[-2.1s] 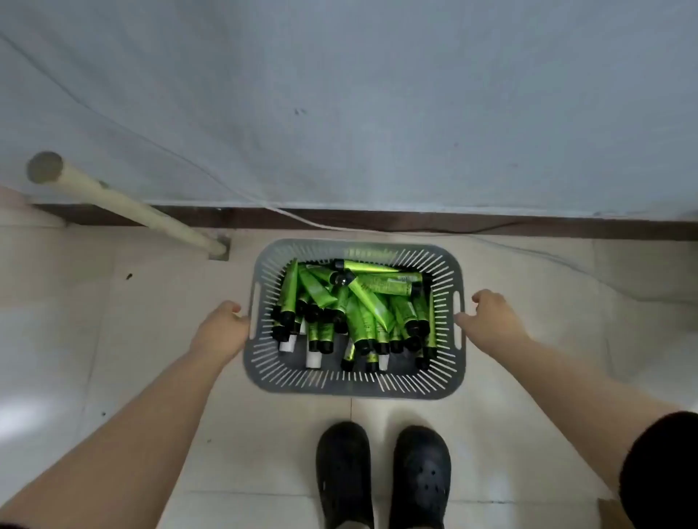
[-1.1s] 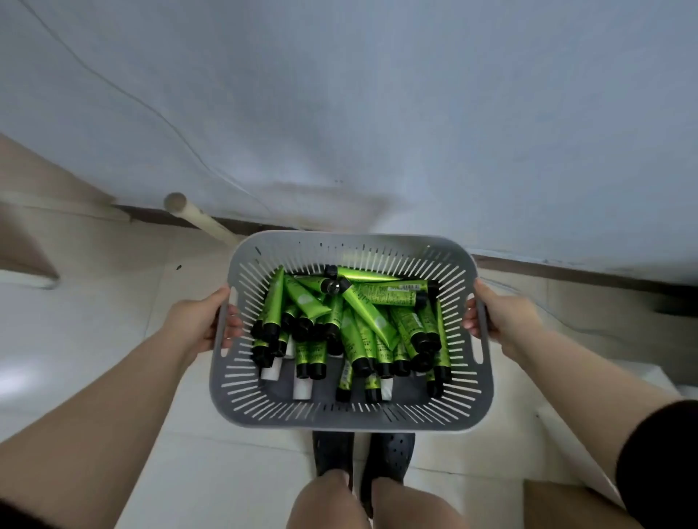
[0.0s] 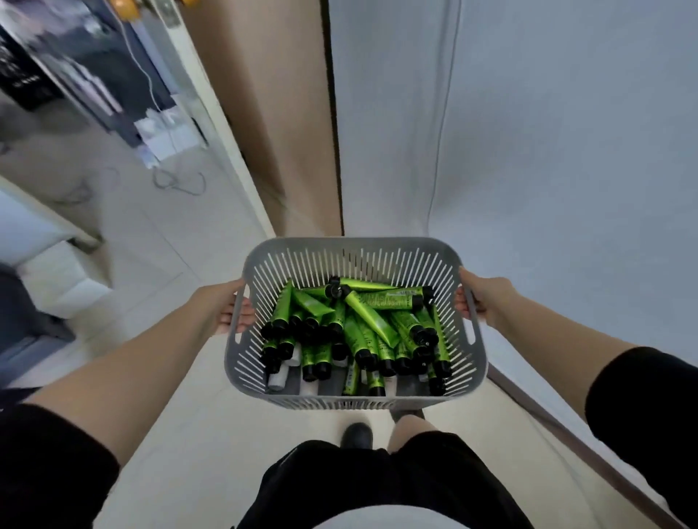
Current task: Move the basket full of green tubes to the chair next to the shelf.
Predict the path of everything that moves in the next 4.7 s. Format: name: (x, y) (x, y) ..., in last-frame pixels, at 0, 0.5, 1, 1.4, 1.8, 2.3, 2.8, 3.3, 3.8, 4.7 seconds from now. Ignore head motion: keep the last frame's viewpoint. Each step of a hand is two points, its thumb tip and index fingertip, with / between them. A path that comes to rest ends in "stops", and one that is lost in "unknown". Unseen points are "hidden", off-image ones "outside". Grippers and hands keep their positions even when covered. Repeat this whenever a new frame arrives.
gray plastic basket of green tubes: (356, 323) (257, 352) outside outside outside outside outside hidden hidden hidden
left hand: (249, 278)/(245, 299) (104, 417)/(130, 442) outside outside outside unknown
right hand: (455, 268)/(458, 293) (311, 244)/(320, 260) (161, 365)/(175, 375) outside outside outside outside unknown

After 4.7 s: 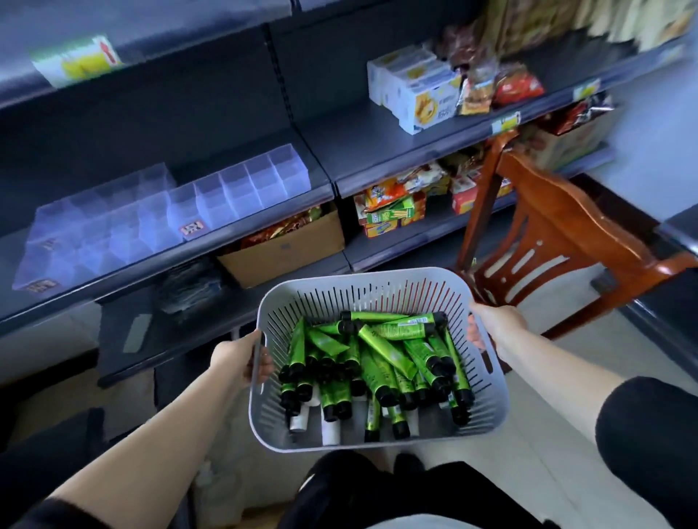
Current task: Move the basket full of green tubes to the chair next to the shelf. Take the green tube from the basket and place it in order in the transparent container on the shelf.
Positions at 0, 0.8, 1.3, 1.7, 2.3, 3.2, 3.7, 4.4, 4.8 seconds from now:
gray plastic basket of green tubes: (377, 359) (431, 293) (445, 299) (439, 308) stops
green tube with black cap: hidden hidden hidden hidden hidden hidden hidden (445, 287) (447, 269)
green tube with black cap: hidden hidden hidden hidden hidden hidden hidden (456, 331) (463, 287)
left hand: (261, 332)/(264, 354) (390, 229)/(386, 239) (420, 238)/(410, 255) (414, 249)/(404, 263) (422, 246)/(413, 257) (452, 265)/(461, 262) (468, 291)/(459, 287) (445, 290)/(446, 289) (440, 269)/(446, 269)
right hand: (466, 301)/(469, 324) (523, 329)/(509, 339) (522, 345)/(505, 347) (510, 358)/(494, 356) (507, 355)/(494, 357) (486, 331)/(503, 330) (456, 339)/(469, 347) (448, 325)/(453, 338) (452, 286)/(450, 296)

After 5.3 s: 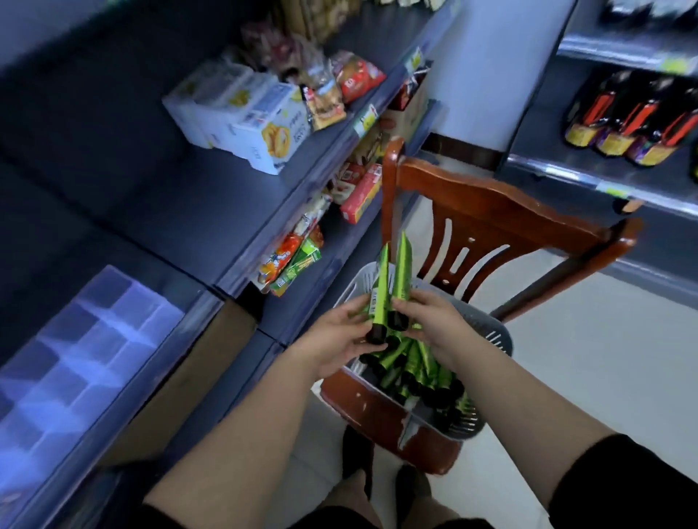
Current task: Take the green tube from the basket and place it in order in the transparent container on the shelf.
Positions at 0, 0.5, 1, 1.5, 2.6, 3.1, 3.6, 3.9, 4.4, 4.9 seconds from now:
green tube with black cap: (380, 294) (198, 401) outside outside outside outside outside outside outside outside
green tube with black cap: (401, 281) (209, 362) outside outside outside outside outside outside outside outside
left hand: (377, 326)/(387, 294) (220, 448)/(216, 398) outside outside outside outside outside outside outside outside
right hand: (389, 301)/(387, 293) (204, 423)/(199, 396) outside outside outside outside outside outside outside outside

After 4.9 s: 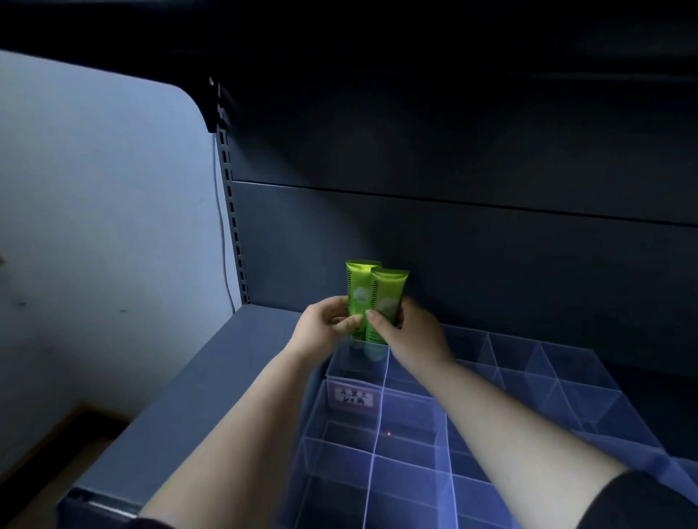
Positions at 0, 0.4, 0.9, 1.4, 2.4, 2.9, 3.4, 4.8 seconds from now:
green tube with black cap: (359, 301) (356, 302) (356, 332) stops
green tube with black cap: (384, 308) (380, 315) (380, 331) stops
left hand: (357, 317)/(359, 306) (352, 326)/(344, 292) (341, 328)/(350, 334) outside unknown
right hand: (367, 308)/(381, 305) (366, 318)/(391, 299) (467, 345)/(479, 355) outside unknown

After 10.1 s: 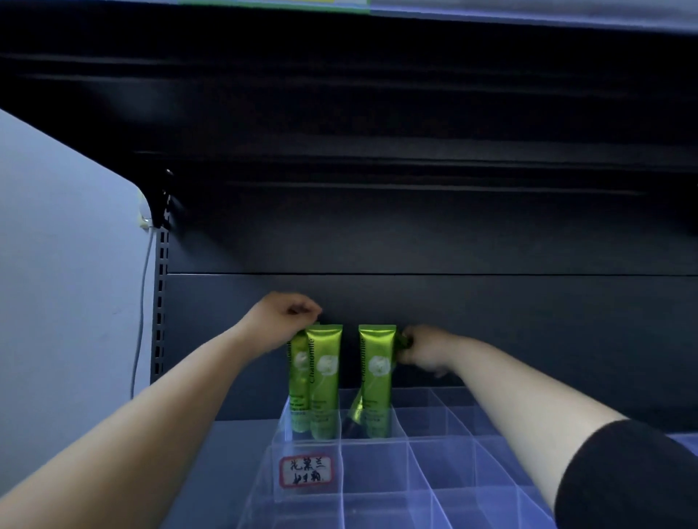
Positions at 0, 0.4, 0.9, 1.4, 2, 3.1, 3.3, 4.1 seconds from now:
green tube with black cap: (299, 382) (300, 379) (310, 367) (307, 371) (310, 367) (310, 367) hidden hidden
green tube with black cap: (359, 401) (363, 370) (362, 367) (354, 367) (354, 367) (354, 367) hidden hidden
left hand: (317, 310)/(325, 314) (300, 317)/(313, 323) (303, 322)/(316, 319) (301, 306)/(312, 308) (281, 294)/(292, 293) outside outside unknown
right hand: (389, 354)/(393, 355) (386, 322)/(385, 328) (387, 319)/(382, 324) (398, 314)/(381, 313) (409, 275)/(398, 279) outside outside unknown

